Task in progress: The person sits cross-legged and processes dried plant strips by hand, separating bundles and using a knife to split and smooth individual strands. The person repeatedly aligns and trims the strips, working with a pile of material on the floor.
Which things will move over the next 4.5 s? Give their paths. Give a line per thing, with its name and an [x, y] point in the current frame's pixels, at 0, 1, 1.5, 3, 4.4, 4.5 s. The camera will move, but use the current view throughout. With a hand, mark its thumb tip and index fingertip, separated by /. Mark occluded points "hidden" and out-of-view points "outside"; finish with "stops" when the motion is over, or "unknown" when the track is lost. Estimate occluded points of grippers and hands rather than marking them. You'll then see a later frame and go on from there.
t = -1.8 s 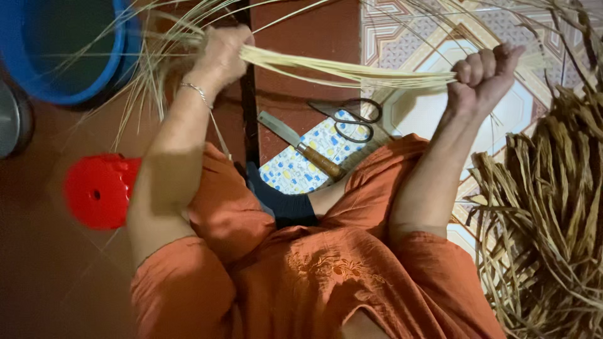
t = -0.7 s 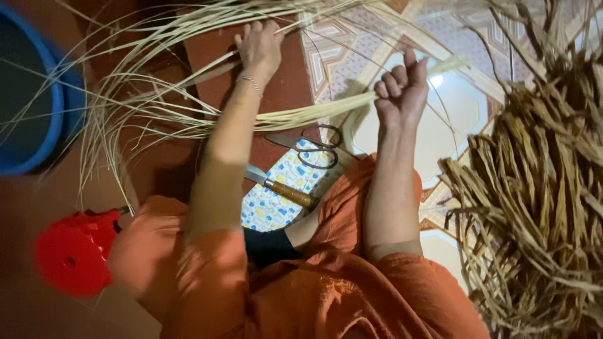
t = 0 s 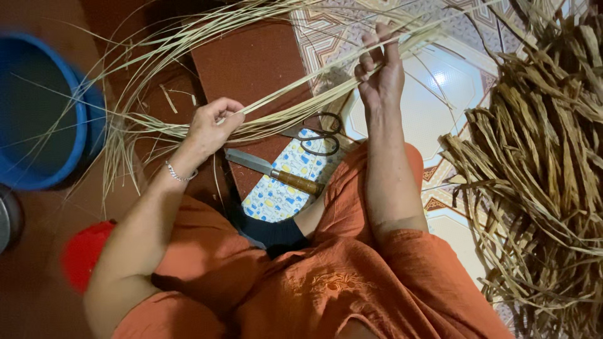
large bundle of pale plant strips: [297, 113] [293, 127] [296, 118] [286, 128] [289, 109] [286, 112]
small bunch of pale plant strips: [273, 96] [263, 91] [272, 102] [288, 100] hidden hidden
left hand: [243, 116]/[244, 112] [217, 128]/[218, 123] [226, 132]/[227, 128] [263, 116]/[264, 114] [315, 114]/[308, 76] [330, 108]/[324, 69]
right hand: [396, 34]/[382, 25] [381, 42]/[376, 30] [389, 38]/[383, 32] [366, 46]/[348, 45] [373, 54]/[339, 45] [366, 54]/[328, 46]

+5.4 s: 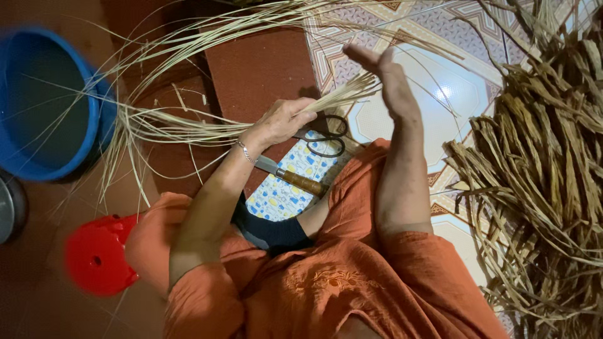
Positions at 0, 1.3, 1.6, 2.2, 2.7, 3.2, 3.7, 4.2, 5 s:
large bundle of pale plant strips: [259, 127] [288, 119] [300, 126] [313, 127] [301, 136] [304, 137] [306, 136] [286, 162] [291, 151]
small bunch of pale plant strips: hidden hidden hidden [309, 54] [312, 72] [299, 100] [288, 97] [307, 89] [312, 100]
left hand: [314, 116]/[316, 106] [331, 95]/[332, 91] [341, 63]/[343, 41] [349, 61]/[351, 56] [313, 78]/[315, 76] [290, 112]/[292, 114] [290, 107]/[293, 110] [304, 105]/[306, 108] [298, 116]/[300, 119]
right hand: [394, 52]/[353, 48] [401, 65]/[380, 77] [408, 64]/[390, 62] [403, 60]/[381, 64] [416, 56]/[394, 48] [409, 53]/[395, 50] [404, 55]/[392, 50] [349, 71]/[330, 71] [370, 62]/[351, 55]

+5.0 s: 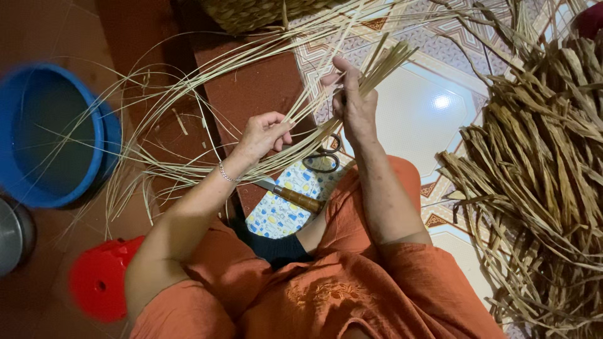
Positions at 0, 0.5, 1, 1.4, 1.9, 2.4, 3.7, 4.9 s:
large bundle of pale plant strips: [283, 158] [281, 159] [278, 160] [275, 164] [273, 161] [264, 156] [290, 135] [306, 124]
left hand: [289, 125]/[292, 128] [294, 122]/[303, 120] [295, 125]/[304, 122] [301, 122]/[308, 113] [301, 126]/[297, 125] [310, 131]/[309, 130] [293, 149]/[293, 136] [297, 49]/[290, 15]
right hand: [353, 69]/[336, 64] [343, 77]/[326, 71] [336, 78]/[324, 82] [322, 86]/[308, 88] [330, 82]/[313, 90] [337, 77]/[334, 63] [392, 67]/[371, 80] [427, 55]/[407, 66]

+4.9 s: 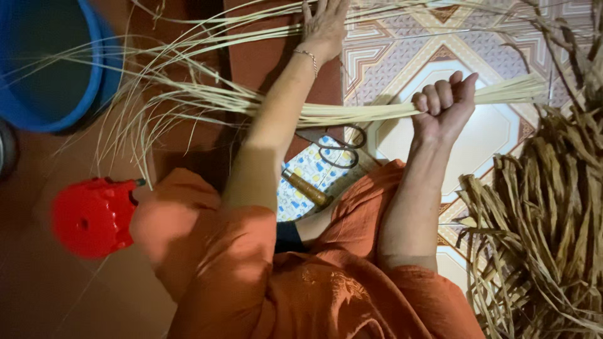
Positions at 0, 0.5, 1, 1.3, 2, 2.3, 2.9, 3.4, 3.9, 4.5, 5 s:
large bundle of pale plant strips: [334, 115] [335, 116] [322, 124] [322, 125] [324, 122] [323, 123] [318, 125] [319, 125] [321, 125] stops
small bunch of pale plant strips: [283, 31] [310, 39] [318, 53] [319, 68] [323, 88] [326, 91] [325, 88] [325, 100] [327, 101] stops
left hand: [342, 32]/outside [341, 39]/[347, 28] [308, 57]/[306, 65] [295, 80]/[295, 83] [296, 100]/[298, 98] [299, 100]/[301, 97] [300, 97]/[301, 92] [302, 103]/[303, 104] [301, 103]/[303, 104] [302, 103]/[305, 102] [302, 107]/[303, 109]
right hand: [481, 75]/[457, 82] [470, 73]/[450, 84] [446, 71]/[427, 69] [441, 69]/[414, 62] [419, 73]/[418, 58] [422, 72]/[422, 64] [420, 79]/[427, 52] [424, 71]/[417, 67] [427, 68]/[416, 67] [426, 74]/[431, 56] [431, 69]/[419, 59]

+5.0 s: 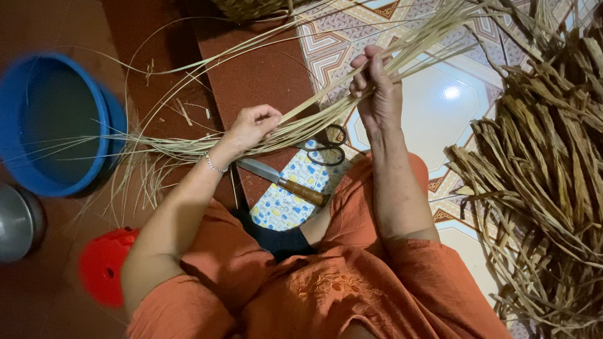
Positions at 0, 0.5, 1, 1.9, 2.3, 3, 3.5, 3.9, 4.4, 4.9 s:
large bundle of pale plant strips: [297, 130] [282, 134] [268, 137] [250, 144] [245, 134] [274, 120] [296, 116] [298, 112] [295, 116] [291, 133]
small bunch of pale plant strips: [254, 42] [254, 42] [254, 42] [254, 42] [254, 42] [254, 42] [254, 42] [248, 19] [265, 27] [243, 80]
left hand: [278, 121]/[281, 123] [315, 145]/[307, 112] [300, 136]/[294, 136] [290, 140]/[294, 134] [285, 123]/[287, 122] [303, 106]/[303, 101] [266, 49]/[264, 14] [270, 37]/[273, 24] [273, 47]/[273, 51] [259, 79]/[258, 79]
right hand: [379, 57]/[368, 51] [331, 84]/[317, 88] [325, 79]/[313, 90] [395, 56]/[344, 42] [408, 43]/[361, 33] [367, 61]/[350, 86] [393, 40]/[377, 64] [392, 36]/[377, 59] [388, 40]/[376, 58] [362, 51]/[348, 52]

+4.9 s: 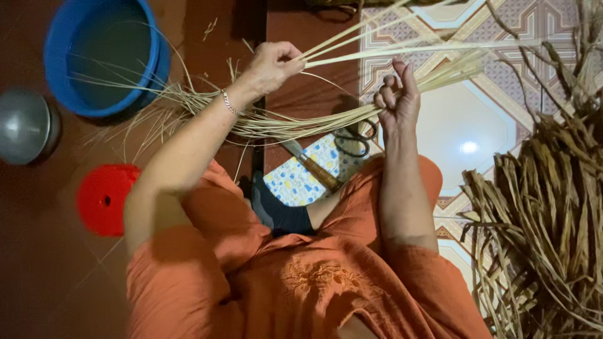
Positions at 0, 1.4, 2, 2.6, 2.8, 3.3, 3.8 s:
large bundle of pale plant strips: [316, 124] [333, 123] [331, 122] [333, 119] [332, 119] [333, 118] [334, 114]
small bunch of pale plant strips: [316, 57] [310, 129] [283, 120] [280, 120] [279, 121] [278, 118] [285, 115]
left hand: [304, 62]/[302, 62] [293, 88]/[291, 88] [297, 92]/[302, 87] [299, 100]/[305, 95] [299, 99]/[305, 97] [302, 96]/[305, 93] [306, 79]/[307, 81]
right hand: [412, 65]/[397, 62] [426, 71]/[421, 65] [422, 73]/[427, 69] [428, 73]/[425, 63] [433, 73]/[426, 58] [434, 72]/[426, 75] [435, 72]/[434, 59]

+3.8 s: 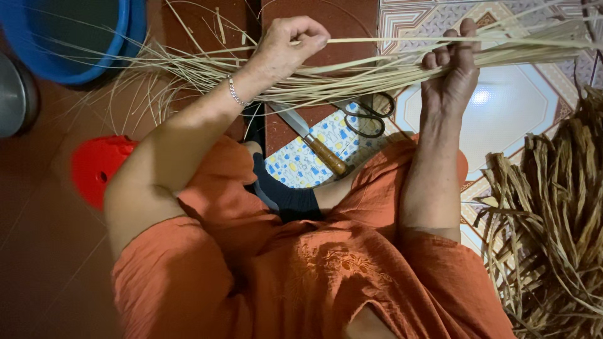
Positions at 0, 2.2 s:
large bundle of pale plant strips: [349, 83] [338, 32]
left hand: [323, 39]/[323, 41] [232, 30]/[229, 31]
right hand: [468, 34]/[466, 20] [469, 30]/[453, 35]

